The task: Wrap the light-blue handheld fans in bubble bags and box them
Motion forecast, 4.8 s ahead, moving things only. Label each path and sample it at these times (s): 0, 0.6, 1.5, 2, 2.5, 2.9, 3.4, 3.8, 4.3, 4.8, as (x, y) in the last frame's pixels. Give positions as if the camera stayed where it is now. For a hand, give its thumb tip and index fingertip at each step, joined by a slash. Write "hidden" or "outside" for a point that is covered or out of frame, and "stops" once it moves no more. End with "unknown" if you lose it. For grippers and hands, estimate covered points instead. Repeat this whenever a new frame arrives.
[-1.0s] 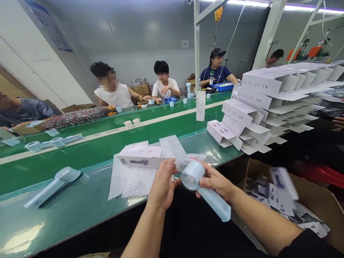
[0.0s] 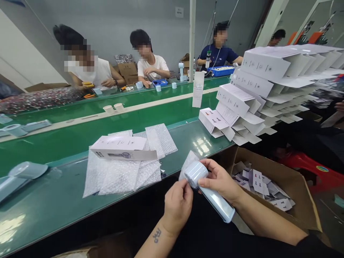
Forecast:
light-blue handheld fan: (209, 189) (210, 201) (208, 200) (189, 186) (160, 147) (129, 105) (177, 104) (172, 104) (184, 115) (191, 126)
clear bubble bag: (189, 164) (192, 176) (208, 201) (187, 186) (157, 147) (124, 105) (177, 104) (170, 103) (183, 113) (191, 125)
white fan box: (211, 123) (211, 123) (211, 123) (210, 122) (204, 119) (192, 129) (180, 139) (179, 142) (180, 144) (180, 147)
left hand: (186, 183)/(188, 181) (188, 187)/(190, 185) (195, 200)/(196, 195) (180, 186)/(180, 184) unknown
right hand: (200, 181)/(199, 164) (200, 189)/(203, 181) (215, 194)/(217, 196) (211, 126)/(222, 122) (210, 116)/(208, 112) (193, 125)/(183, 124) (193, 131)/(190, 130) (186, 117)/(183, 106) (191, 125)/(185, 116) (189, 141)/(187, 122)

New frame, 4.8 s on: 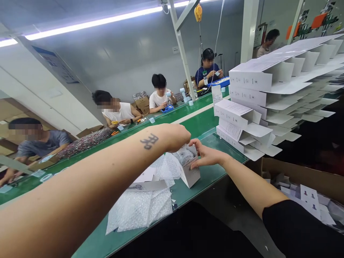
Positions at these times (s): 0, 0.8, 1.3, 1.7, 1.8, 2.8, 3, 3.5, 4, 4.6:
light-blue handheld fan: hidden hidden (53, 215) (71, 175) (118, 153) (188, 169) (192, 175) (201, 174) (206, 182) (209, 178)
clear bubble bag: (186, 154) (184, 127) (178, 118) hidden hidden hidden hidden hidden hidden hidden
clear bubble bag: hidden hidden hidden hidden hidden (171, 155) (177, 156) (182, 139) (189, 146) (181, 158)
white fan box: (190, 171) (184, 138) (182, 122) (187, 115) stops
left hand: (174, 147)/(183, 153) (102, 146)/(106, 145) (58, 230)/(45, 236) (89, 181)/(86, 189) (127, 156)/(128, 165) (177, 167)/(178, 168) (175, 159)/(175, 161) (179, 164)/(182, 163) (188, 169)/(190, 165) (197, 177)/(200, 178)
right hand: (191, 168)/(187, 148) (181, 138)/(186, 116) (177, 125)/(181, 112) (161, 133)/(163, 133) (145, 142)/(146, 146) (189, 161)/(186, 163) (189, 170)/(187, 168) (197, 165)/(198, 161) (201, 171)/(201, 166) (204, 167)/(208, 164)

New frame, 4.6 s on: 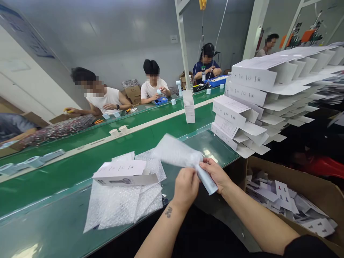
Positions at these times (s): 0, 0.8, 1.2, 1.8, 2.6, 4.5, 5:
light-blue handheld fan: (204, 173) (187, 136) (182, 134) (138, 117) (176, 134) hidden hidden
clear bubble bag: (176, 153) (187, 137) (188, 138) (129, 114) (177, 132) hidden hidden
white fan box: (226, 137) (226, 137) (226, 137) (208, 111) (177, 152) (146, 147) (146, 147)
left hand: (192, 172)/(194, 174) (179, 143)/(180, 144) unknown
right hand: (200, 163)/(203, 160) (190, 133)/(193, 132) (183, 119)/(182, 119) (222, 123)/(215, 123) (183, 151)/(180, 142) unknown

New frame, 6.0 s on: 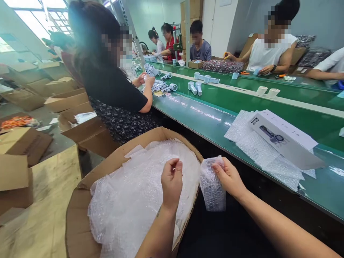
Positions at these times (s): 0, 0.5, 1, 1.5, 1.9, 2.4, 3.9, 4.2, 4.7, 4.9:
bunch of bubble bags: (213, 184) (219, 180) (231, 183) (233, 186) (212, 171) (216, 163) (248, 171) (242, 183) (235, 178) (244, 191)
left hand: (186, 166)/(187, 163) (201, 168)/(194, 164) (181, 156)/(182, 160) unknown
right hand: (212, 165)/(217, 172) (215, 175)/(212, 166) (236, 172)/(232, 171) (237, 173)/(227, 174) (254, 140)/(222, 148) (243, 141)/(233, 138) (254, 165)/(245, 155) (243, 169)/(239, 168) (233, 158)/(229, 159) (252, 148)/(233, 162)

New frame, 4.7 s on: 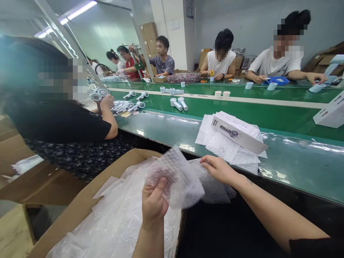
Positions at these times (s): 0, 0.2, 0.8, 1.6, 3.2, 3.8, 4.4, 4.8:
light-blue handheld fan: (183, 104) (183, 104) (183, 104) (183, 104) (183, 104) (204, 95) (252, 90) outside
white fan box: (238, 133) (238, 133) (238, 133) (238, 133) (240, 105) (254, 123) stops
bunch of bubble bags: (211, 182) (217, 195) (220, 185) (220, 188) hidden (251, 152) stops
left hand: (163, 179)/(160, 173) (200, 202)/(208, 207) (173, 184)/(167, 179) (154, 183)/(154, 178) (234, 112)/(233, 102) (211, 99)/(206, 100) (249, 94)/(244, 97) (267, 153)/(267, 151)
right hand: (202, 165)/(200, 167) (212, 152)/(203, 168) (214, 154)/(227, 167) (214, 156)/(227, 168) unknown

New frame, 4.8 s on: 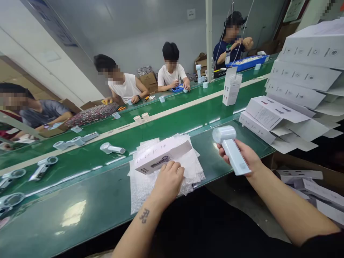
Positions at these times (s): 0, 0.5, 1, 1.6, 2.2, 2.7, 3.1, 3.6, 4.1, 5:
light-blue handheld fan: (231, 148) (216, 171) (222, 167) (230, 161) (226, 156) (229, 127) (222, 115) (210, 113) hidden hidden
clear bubble bag: (185, 172) (196, 151) (207, 144) (218, 134) (226, 123) (231, 127) (236, 111) (229, 105) (229, 109) (228, 115)
white fan box: (274, 113) (274, 113) (274, 113) (274, 113) (274, 113) (274, 113) (274, 113) (273, 114) (224, 129) (218, 128)
left hand: (186, 177)/(187, 172) (202, 151)/(205, 151) (208, 144)/(211, 142) (223, 151)/(227, 149) (219, 151)/(223, 151) (225, 123)/(226, 123) (233, 96)/(224, 91) (230, 102)/(216, 103) unknown
right hand: (229, 139)/(218, 143) (220, 167)/(213, 152) (228, 161)/(219, 155) (234, 151)/(232, 144) (231, 143)/(236, 143) (232, 123)/(233, 116) (229, 89)/(234, 86) (306, 126)/(317, 130) (235, 99)/(238, 101) (221, 137)/(229, 115)

